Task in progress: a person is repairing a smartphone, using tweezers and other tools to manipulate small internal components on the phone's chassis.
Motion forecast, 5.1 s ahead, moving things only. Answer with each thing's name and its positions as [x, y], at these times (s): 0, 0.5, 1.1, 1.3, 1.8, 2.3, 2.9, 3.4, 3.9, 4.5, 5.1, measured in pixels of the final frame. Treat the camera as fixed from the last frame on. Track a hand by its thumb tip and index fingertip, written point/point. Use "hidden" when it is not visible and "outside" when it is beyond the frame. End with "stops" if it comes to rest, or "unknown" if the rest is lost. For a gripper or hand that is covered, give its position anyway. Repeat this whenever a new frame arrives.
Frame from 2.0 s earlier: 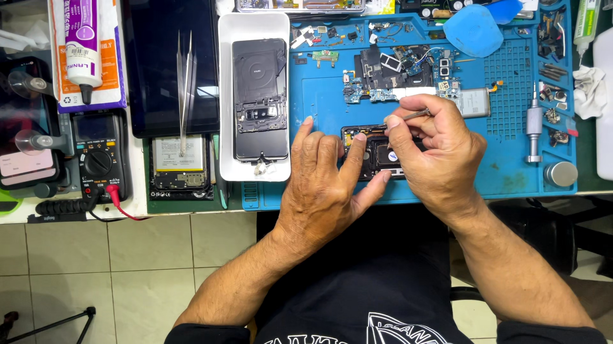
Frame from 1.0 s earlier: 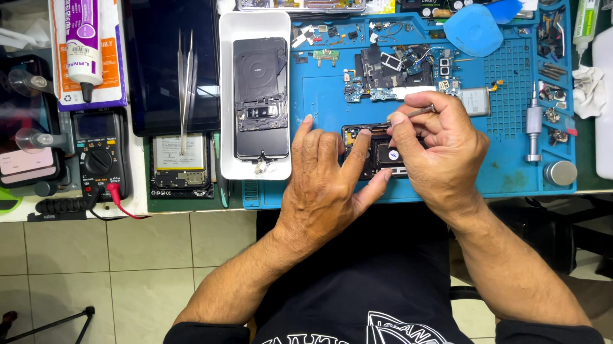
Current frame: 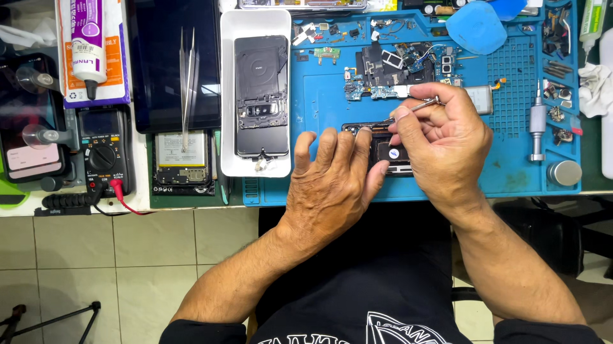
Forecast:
black phone chassis: [395, 150] [394, 149] [383, 151] [380, 151] [375, 153] [383, 153] [376, 152] [368, 150] [367, 151] [369, 152] [367, 147]
thin metal tool: [415, 109] [437, 111] [403, 129] [401, 127] hidden hidden hidden hidden hidden hidden hidden
left hand: [385, 162]/[363, 132] [384, 168]/[358, 141] [373, 162]/[349, 139] [370, 162]/[348, 139] [367, 161]/[346, 138] [366, 161]/[347, 142] [366, 160]/[347, 139] [363, 159]/[346, 141] [364, 160]/[346, 142] [365, 159]/[346, 145] [365, 158]/[346, 139]
right hand: [398, 108]/[415, 91] [428, 111]/[432, 76] [382, 138]/[368, 130] [382, 137]/[365, 129] [382, 137]/[364, 129] [389, 136]/[366, 128] [382, 141]/[363, 126] [381, 141]/[369, 138] [377, 130]/[369, 138] [380, 141]/[364, 131] [378, 137]/[362, 130]

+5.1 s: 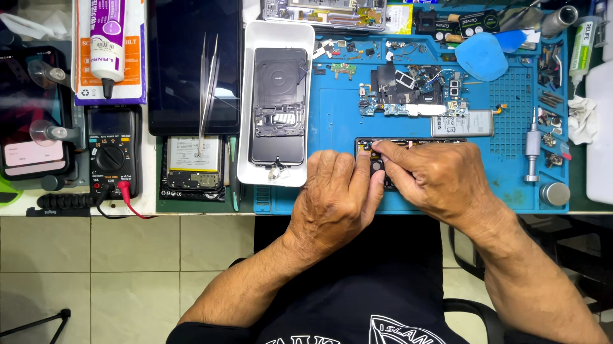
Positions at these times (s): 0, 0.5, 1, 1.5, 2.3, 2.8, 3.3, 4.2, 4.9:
black phone chassis: [381, 161] [418, 167] [426, 169] [421, 169] [441, 146] [437, 186] stops
left hand: [382, 172]/[364, 153] [400, 183]/[382, 145] [414, 188]/[392, 134] [397, 191]/[369, 147] [460, 240]/[415, 150] [402, 210]/[421, 190] [400, 201]/[411, 184] [397, 190]/[395, 181] [402, 188]/[397, 178]
right hand: [390, 152]/[376, 144] [460, 145]/[448, 134] [515, 161]/[512, 143] [425, 181]/[440, 140] [461, 128]/[456, 136] [445, 191]/[445, 189] [542, 118]/[536, 125] outside [474, 83]/[476, 71]

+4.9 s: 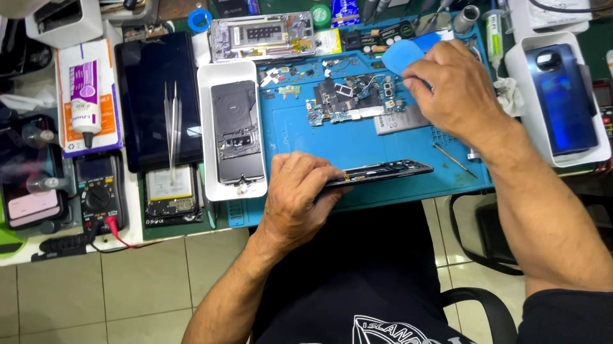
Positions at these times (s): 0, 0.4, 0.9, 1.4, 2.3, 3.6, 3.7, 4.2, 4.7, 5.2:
wooden toothpick: hidden hidden [408, 82] [455, 96] [401, 168] [386, 174] [385, 176] [382, 178] [440, 174] [454, 181]
right hand: [407, 84]/[406, 73] [407, 76]/[420, 79] [423, 90]/[436, 86] [462, 130]/[454, 90] [402, 166]/[401, 163] [396, 174]/[395, 170] [396, 177]/[393, 173] [400, 184]/[396, 175] [437, 173]/[457, 145] [460, 219]/[445, 164]

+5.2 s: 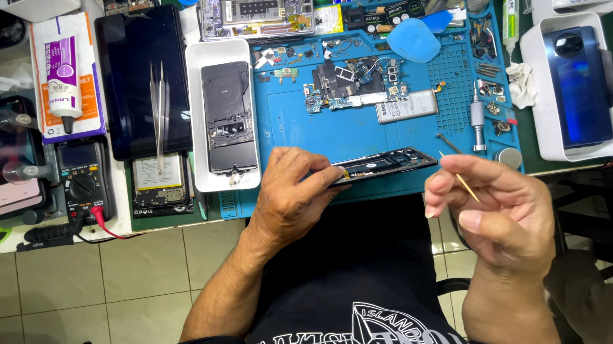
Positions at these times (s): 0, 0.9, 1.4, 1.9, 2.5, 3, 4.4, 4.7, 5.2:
wooden toothpick: [461, 179] [392, 171] [390, 171] [391, 171] [391, 172] [446, 71] [448, 57] [463, 53] [426, 156]
right hand: [465, 219]/[452, 160] [406, 175]/[408, 168] [403, 175]/[405, 169] [402, 177]/[401, 170] [402, 176]/[402, 171] [451, 74]/[460, 40] [459, 63]/[473, 70] [474, 62]/[464, 34] [423, 154]/[429, 148]

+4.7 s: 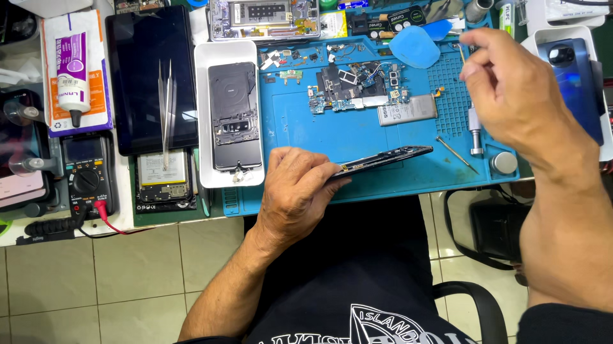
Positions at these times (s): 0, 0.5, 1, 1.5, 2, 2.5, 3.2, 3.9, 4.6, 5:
black phone chassis: [377, 161] [372, 163] [373, 164] [372, 164] [373, 166] [376, 165] [375, 165] [372, 161] [337, 145] [333, 138]
wooden toothpick: [463, 57] [428, 154] [436, 161] [432, 169] [433, 168] [429, 168] [428, 166] [438, 162] [395, 107] [383, 100]
left hand: [348, 175]/[337, 170] [347, 176]/[338, 170] [347, 174]/[338, 172] [345, 174]/[340, 171] [345, 176]/[339, 174] [339, 174]/[341, 173] [339, 173]/[340, 174] [345, 176]/[336, 172] [324, 172]/[312, 167] [325, 172]/[310, 163]
right hand: [473, 67]/[464, 40] [425, 152]/[431, 146] [423, 156]/[428, 155] [422, 165]/[426, 161] [425, 162]/[432, 160] [424, 166]/[434, 163] [423, 168]/[429, 163] [423, 156]/[432, 153] [383, 108]/[389, 103] [369, 101]/[375, 96]

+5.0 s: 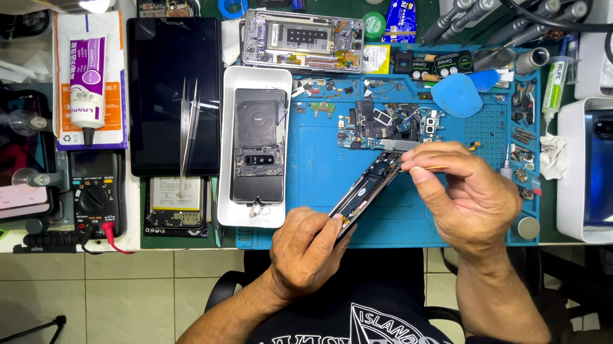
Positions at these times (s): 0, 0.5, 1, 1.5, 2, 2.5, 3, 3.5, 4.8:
black phone chassis: [364, 192] [362, 193] [364, 195] [336, 112] [316, 112] [310, 114] [312, 118] stops
wooden toothpick: [428, 169] [429, 172] [434, 170] [410, 56] [354, 36] [337, 41] [330, 63] [334, 76] [331, 91]
left hand: [349, 224]/[338, 218] [347, 223]/[336, 215] [347, 226]/[336, 218] [328, 163]/[313, 155] [332, 162]/[308, 154] [331, 160]/[306, 153] [329, 161]/[306, 152] stops
right hand: [412, 166]/[420, 163] [413, 168]/[421, 167] [425, 171]/[434, 164] [398, 53]/[407, 58] [343, 38]/[349, 38] [324, 46]/[326, 47] [319, 63]/[316, 63] [317, 71]/[314, 72] [311, 93]/[314, 91]

